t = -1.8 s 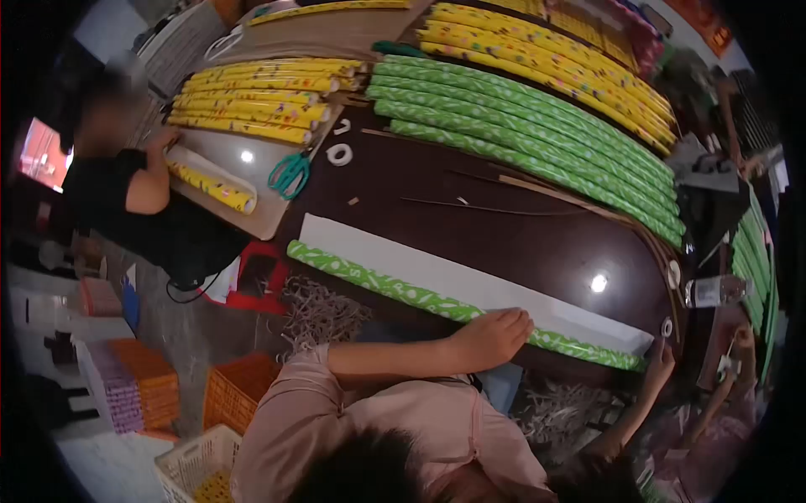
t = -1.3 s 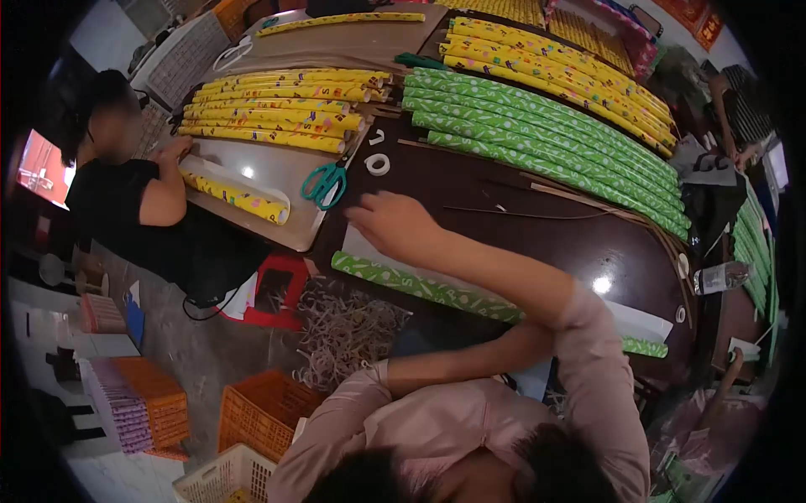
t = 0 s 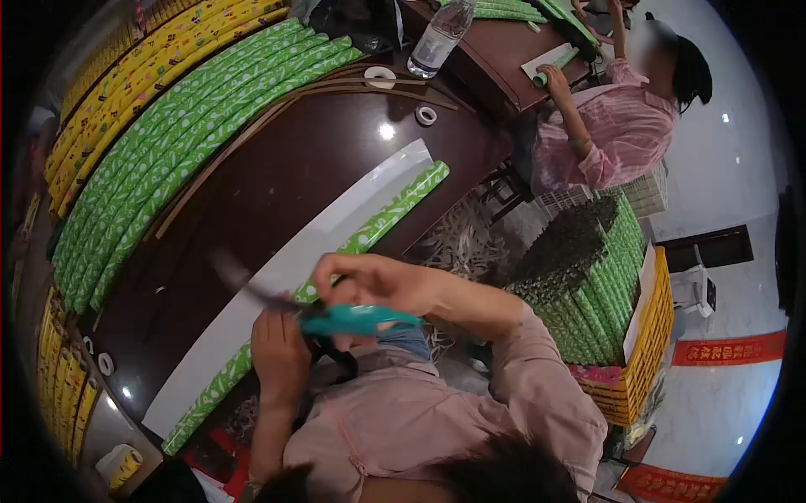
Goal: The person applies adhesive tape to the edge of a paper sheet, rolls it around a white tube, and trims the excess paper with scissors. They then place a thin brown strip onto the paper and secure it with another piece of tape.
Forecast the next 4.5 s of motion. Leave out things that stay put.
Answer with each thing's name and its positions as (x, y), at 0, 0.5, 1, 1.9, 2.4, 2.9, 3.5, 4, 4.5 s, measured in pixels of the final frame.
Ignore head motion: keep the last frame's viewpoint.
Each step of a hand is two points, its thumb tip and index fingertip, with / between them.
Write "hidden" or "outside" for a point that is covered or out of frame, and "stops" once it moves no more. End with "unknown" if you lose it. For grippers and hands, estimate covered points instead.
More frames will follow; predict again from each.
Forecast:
teal-handled scissors: (321, 317) (474, 183) (458, 168) (449, 165) stops
right hand: (378, 332)/(317, 301) (480, 202)/(470, 198) (466, 164)/(473, 193) (453, 159)/(465, 187) (451, 157)/(466, 187) (451, 156)/(464, 186) (453, 161)/(463, 185) (452, 164)/(463, 183) (456, 167)/(463, 186)

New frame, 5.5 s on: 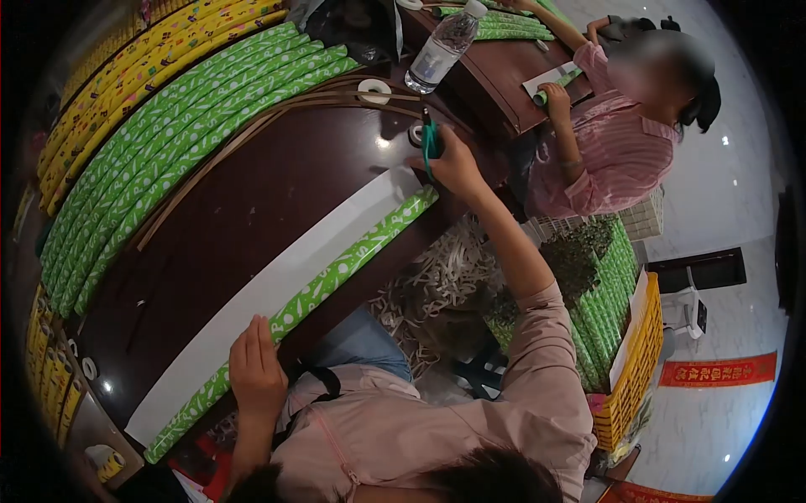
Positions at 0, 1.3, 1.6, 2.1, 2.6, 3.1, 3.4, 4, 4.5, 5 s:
teal-handled scissors: (429, 136) (419, 218) (410, 214) (404, 213) (404, 214) (402, 214) (405, 213) (406, 210) (186, 330) (91, 403)
tube rolled in green patterned paper: (290, 302) (282, 307) (281, 309) (279, 311) (280, 311) (280, 311) (280, 310) (281, 310) (236, 354) (251, 348)
left hand: (266, 346)/(260, 319) (266, 345)/(260, 318) (262, 348)/(261, 320) (264, 348)/(261, 320) (263, 349)/(262, 320) (267, 344)/(261, 319) (264, 347)/(260, 318) (265, 346)/(260, 319) (274, 352)/(264, 325) (258, 361)/(249, 338)
right hand: (407, 163)/(431, 137) (418, 226)/(446, 234) (411, 210)/(444, 235) (400, 208)/(437, 236) (403, 207)/(435, 237) (404, 212)/(433, 234) (405, 217)/(439, 233) (409, 208)/(438, 227) (204, 339)/(178, 304) (107, 400)/(92, 387)

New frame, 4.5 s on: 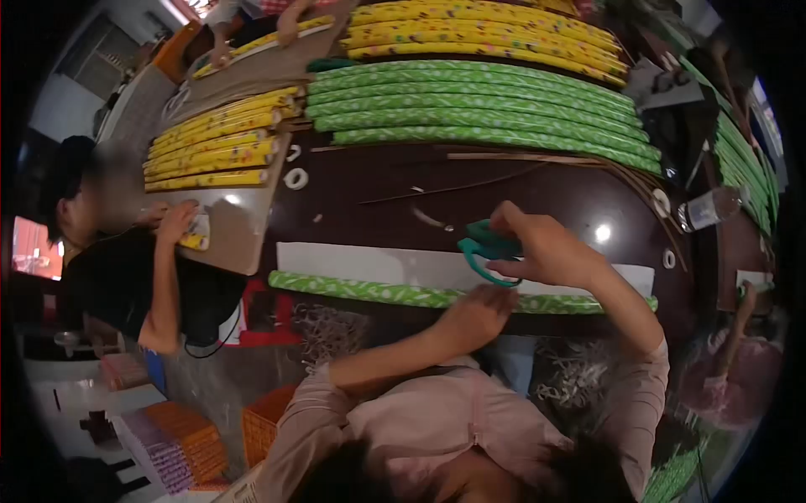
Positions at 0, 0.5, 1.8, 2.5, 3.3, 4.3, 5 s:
teal-handled scissors: (479, 245) (268, 197) (275, 197) stops
tube rolled in green patterned paper: (469, 292) (481, 299) (535, 297) (519, 296) (500, 294) (525, 296) (538, 297)
left hand: (498, 316)/(513, 293) (476, 311)/(486, 291) (499, 311)/(518, 291) unknown
right hand: (493, 264)/(497, 226) (295, 211)/(291, 190) (651, 276)/(652, 275) (651, 282)/(651, 280) (548, 323)/(555, 301) (466, 185)/(466, 179) unknown

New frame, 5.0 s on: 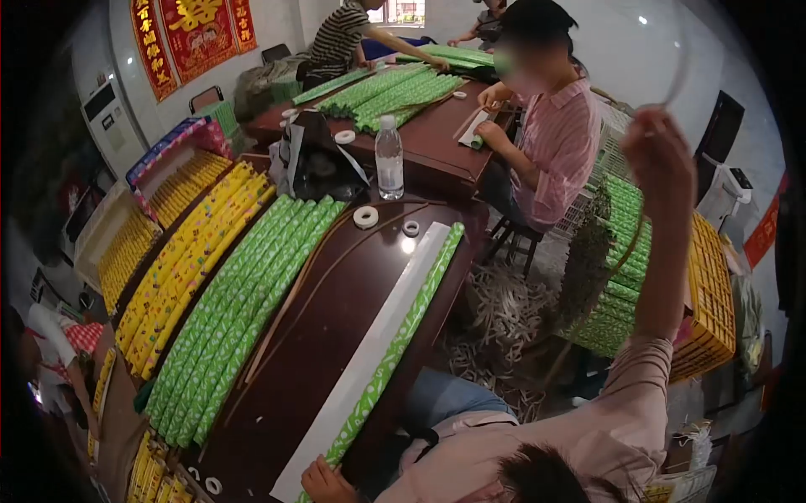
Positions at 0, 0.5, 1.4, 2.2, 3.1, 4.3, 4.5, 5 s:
tube rolled in green patterned paper: (380, 371) (385, 357) (349, 408) (339, 424) (360, 385) (333, 426) stops
thin brown strip: (649, 189) (426, 431) (394, 413) (360, 371) (332, 412) (343, 430) stops
left hand: (338, 468)/(321, 456) (336, 466)/(316, 453) (337, 464)/(317, 457) (328, 465)/(307, 461) (319, 471)/(305, 452) (307, 498)/(281, 498) (307, 496)/(281, 495) (308, 494)/(284, 490)
right hand: (655, 131)/(639, 121) (324, 450)/(326, 456) (339, 449)/(342, 446) (305, 417)/(316, 419) (278, 438)/(283, 444) (289, 466)/(292, 464) stops

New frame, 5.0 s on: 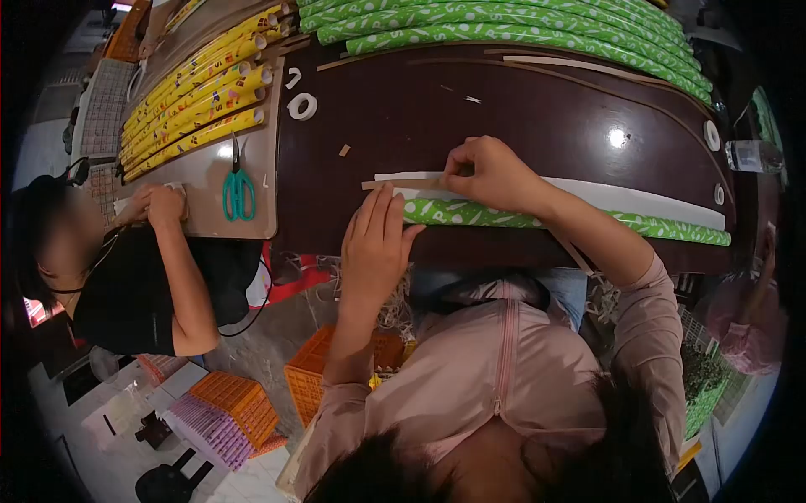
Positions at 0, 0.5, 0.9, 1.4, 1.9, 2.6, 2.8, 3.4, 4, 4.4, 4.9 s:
tube rolled in green patterned paper: (557, 214) (561, 212) (562, 213) (565, 213) (564, 209) (564, 209) (566, 211) (575, 214) (588, 215) stops
thin brown strip: (506, 199) (510, 199) (512, 201) (515, 199) (514, 197) (514, 196) (532, 198) (575, 197) (589, 199) (594, 199) (582, 193)
left hand: (415, 225)/(399, 196) (413, 224)/(402, 194) (416, 226)/(407, 192) (416, 226)/(410, 191) (415, 226)/(409, 188) (414, 224)/(412, 188) (415, 224)/(410, 187) (412, 226)/(411, 188) (410, 219)/(414, 184) (413, 222)/(413, 185) (462, 230)/(449, 185)
right hand: (448, 182)/(449, 178) (448, 185)/(452, 181) (449, 184)/(453, 183) (449, 185)/(455, 182) (446, 193)/(457, 186) (453, 191)/(462, 184) (466, 190)/(482, 186) (615, 204)/(622, 213) (621, 200)/(630, 205) stops

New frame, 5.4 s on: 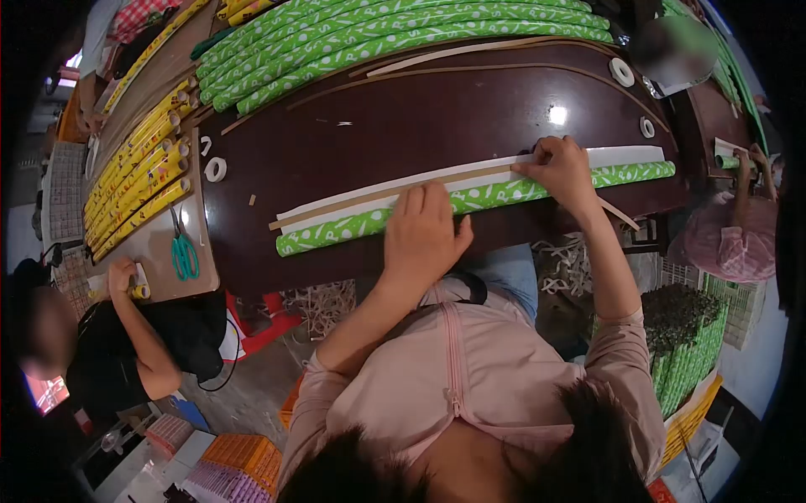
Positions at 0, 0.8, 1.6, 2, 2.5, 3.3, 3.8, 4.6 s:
tube rolled in green patterned paper: (484, 194) (507, 194) (532, 188) (531, 189) (532, 190) (475, 203) (465, 206) (459, 209)
thin brown strip: (476, 174) (501, 180) (522, 176) (521, 177) (518, 177) (463, 183) (463, 183) (452, 185)
left hand: (461, 220)/(441, 182) (477, 216)/(482, 187) (474, 217)/(485, 185) (474, 216)/(484, 184) (474, 216)/(482, 186) (478, 219)/(481, 187) (478, 225)/(483, 197) (480, 233)/(482, 202)
right hand: (518, 170)/(539, 167) (541, 183)/(551, 177) (648, 161)/(651, 161) (643, 159)/(651, 158) (644, 158)/(658, 148) (515, 162)/(511, 148) (440, 176)/(439, 169) (418, 190)/(405, 190)

